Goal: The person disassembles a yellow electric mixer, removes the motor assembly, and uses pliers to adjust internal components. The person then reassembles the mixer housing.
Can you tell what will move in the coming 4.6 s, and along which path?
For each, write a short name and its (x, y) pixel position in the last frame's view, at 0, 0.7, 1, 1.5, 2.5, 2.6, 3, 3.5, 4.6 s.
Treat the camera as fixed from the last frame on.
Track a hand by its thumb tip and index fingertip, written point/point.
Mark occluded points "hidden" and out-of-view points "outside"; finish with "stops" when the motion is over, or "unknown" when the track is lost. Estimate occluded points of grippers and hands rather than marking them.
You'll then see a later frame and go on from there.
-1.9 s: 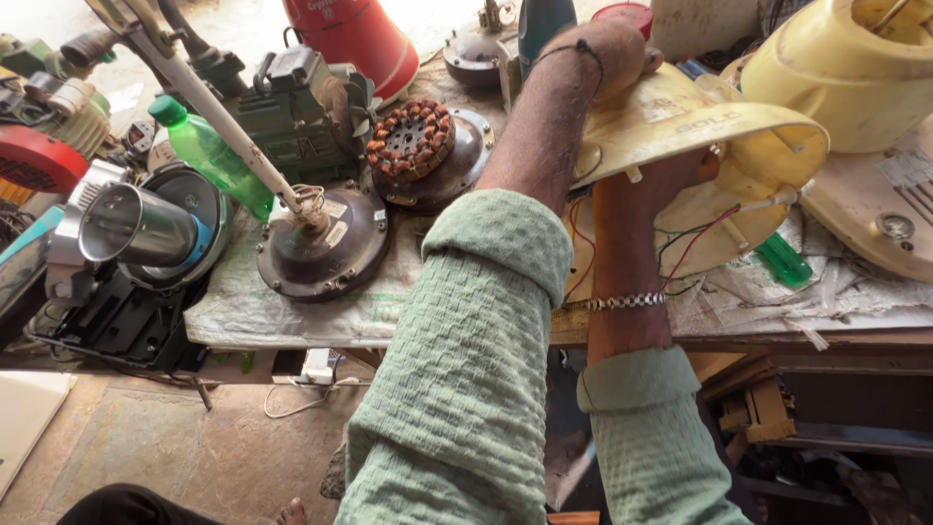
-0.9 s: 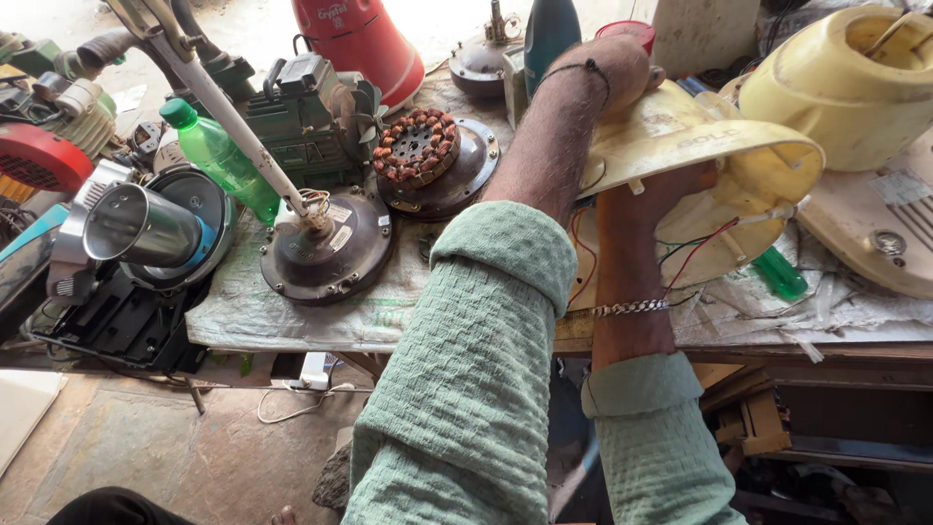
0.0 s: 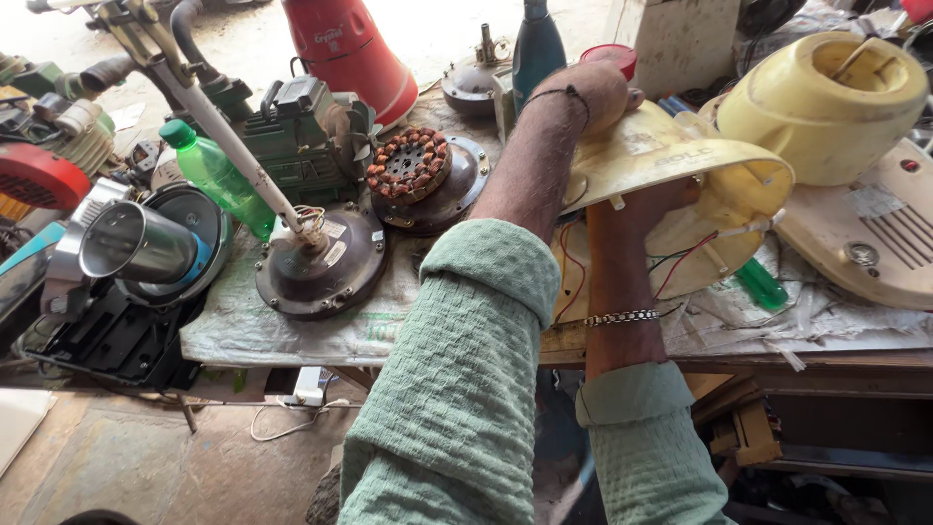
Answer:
yellow mixer housing marked GOLD: (666, 197) (663, 199) (665, 200) (663, 200) (626, 201) (621, 201) (621, 203) (654, 214) (589, 261)
grey metal mixer motor: hidden hidden hidden hidden (594, 196) (590, 196) (594, 201) hidden (629, 187)
left hand: (644, 98)/(611, 103) (646, 100)/(608, 98) (646, 100)/(606, 99) (651, 98)/(610, 91) (619, 94)/(585, 91) (615, 88)/(578, 94) (612, 79)/(578, 100) (650, 91)/(632, 96) (634, 186)/(599, 158)
right hand: (643, 131)/(667, 114) (622, 138)/(683, 138) (595, 143)/(673, 134) (614, 137)/(674, 132) (858, 198)/(870, 199) (808, 176)/(815, 172) (803, 168)/(798, 164) (872, 225)/(867, 219) (736, 201)/(733, 203)

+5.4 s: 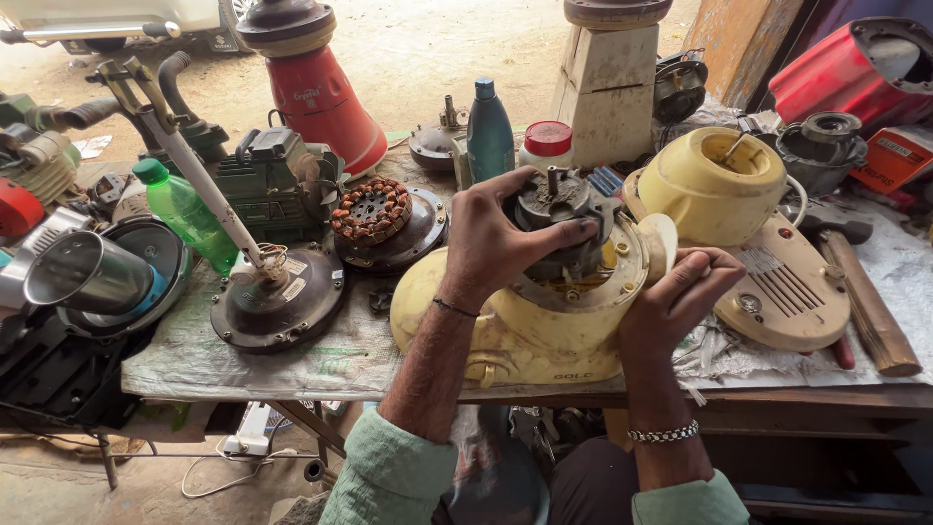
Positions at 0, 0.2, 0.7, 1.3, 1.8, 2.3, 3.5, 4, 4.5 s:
yellow mixer housing marked GOLD: (528, 309) (525, 307) (523, 311) (533, 312) (536, 301) (553, 282) hidden hidden hidden
grey metal mixer motor: (558, 226) (558, 220) (580, 226) (578, 208) (442, 141) (210, 283) (466, 288) (455, 292) (451, 294)
left hand: (591, 231)/(559, 194) (592, 220)/(558, 189) (618, 236)/(577, 184) (606, 203)/(583, 161) (382, 130)/(372, 92) (108, 314)/(136, 253) (476, 290)/(449, 253) (458, 293)/(427, 263) (444, 289)/(418, 267)
right hand: (700, 254)/(689, 260) (700, 255)/(691, 262) (699, 253)/(691, 261) (697, 255)/(691, 260) (691, 247)/(690, 251) (742, 226)/(736, 229) unknown

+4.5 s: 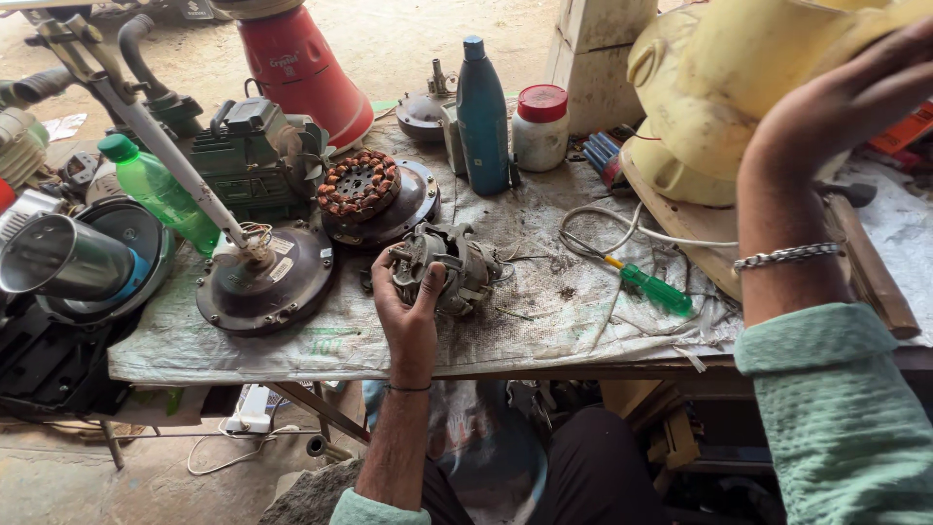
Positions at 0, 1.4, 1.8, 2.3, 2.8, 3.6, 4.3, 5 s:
grey metal mixer motor: (445, 270) (474, 271) (498, 280) (491, 275) stops
left hand: (437, 265)/(410, 243) (452, 273)/(431, 255) (471, 282)/(450, 256) (453, 282)/(426, 253) (457, 287)/(441, 262) (487, 302)/(445, 260) (490, 309)/(479, 284) (489, 308)/(480, 284)

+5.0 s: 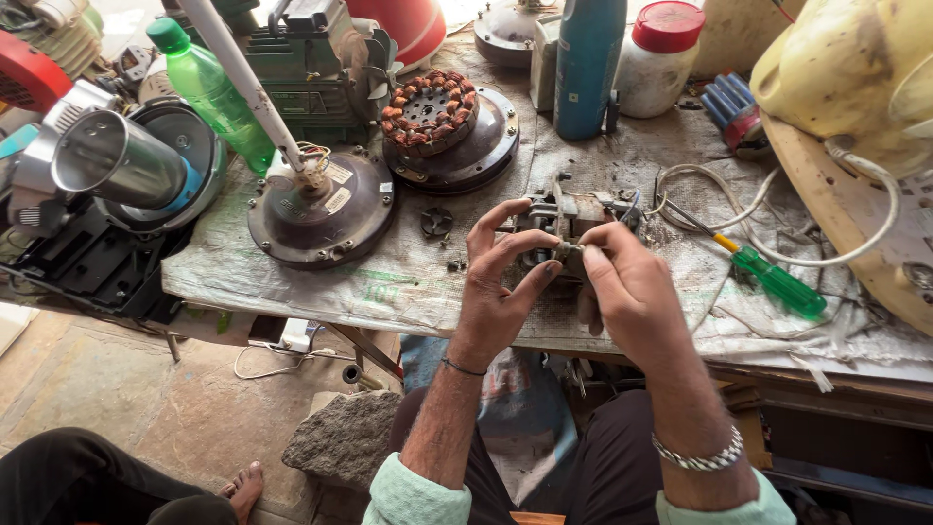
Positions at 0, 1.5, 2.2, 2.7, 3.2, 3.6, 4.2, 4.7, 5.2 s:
grey metal mixer motor: (577, 233) (582, 238) (586, 261) (580, 257) (574, 252) (570, 249) (574, 250) (581, 247) (557, 253)
left hand: (560, 272)/(555, 244) (565, 275)/(559, 253) (567, 306)/(559, 286) unknown
right hand: (592, 246)/(580, 262) (588, 390)/(570, 402) (488, 424)/(493, 426) unknown

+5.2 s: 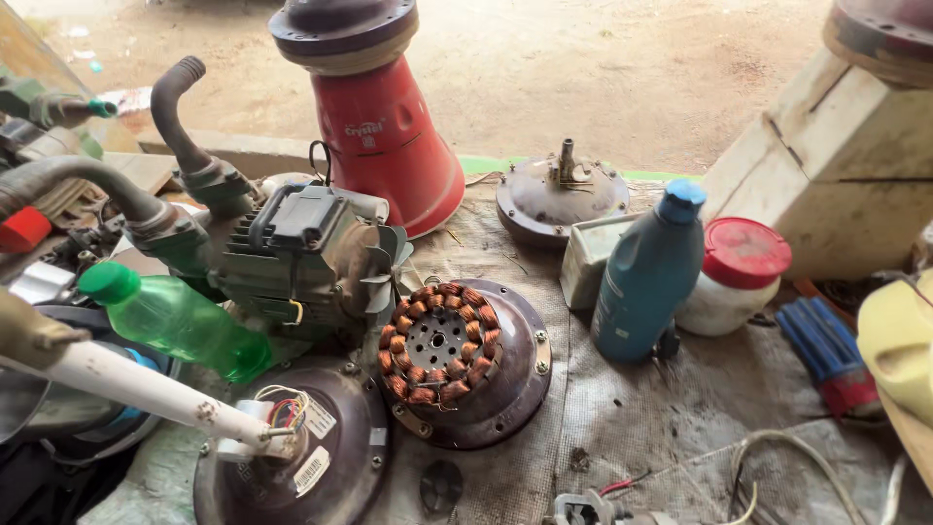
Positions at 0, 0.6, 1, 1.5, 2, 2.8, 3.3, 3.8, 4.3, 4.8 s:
grey metal mixer motor: (598, 513) outside (635, 512) (616, 481) (629, 458) (612, 440) (603, 436) (606, 438) (604, 437) (610, 452)
left hand: outside/(578, 518) outside outside/(577, 486) (521, 437)/(523, 403) (531, 419)/(538, 415) (512, 398)/(516, 412) (510, 415)/(516, 414) (509, 422)/(516, 410) (509, 420)/(517, 413) (514, 423)/(517, 442)
right hand: (546, 491)/(557, 487) outside outside (705, 507)/(717, 460) (730, 467)/(722, 430) (710, 460)/(713, 413) (702, 456)/(701, 419) (698, 452)/(699, 420) (696, 453)/(695, 424) (719, 495)/(734, 452)

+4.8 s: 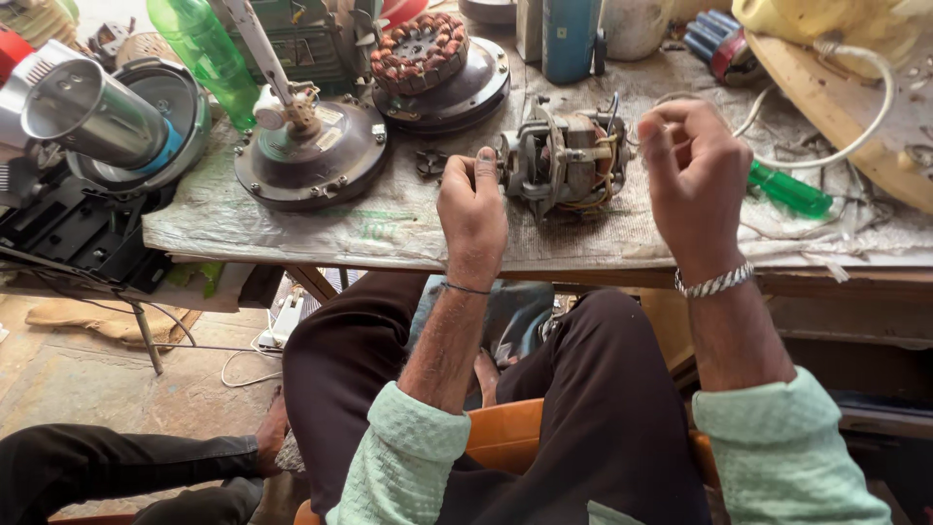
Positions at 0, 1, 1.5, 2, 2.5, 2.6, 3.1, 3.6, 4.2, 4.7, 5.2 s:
left hand: (486, 147)/(491, 177) (567, 209)/(531, 126) (564, 207)/(522, 141) (567, 209)/(531, 140) (561, 206)/(521, 146) (561, 207)/(524, 144) (569, 215)/(536, 145) (570, 215)/(533, 148) (569, 211)/(530, 158) (560, 214)/(526, 157) (572, 215)/(555, 163)
right hand: (633, 117)/(648, 117) (584, 205)/(616, 122) (585, 207)/(608, 121) (595, 203)/(605, 125) (595, 202)/(608, 124) (595, 203)/(607, 124) (609, 191)/(611, 125) (604, 191)/(613, 128) (602, 196)/(615, 129) (602, 190)/(608, 126) outside

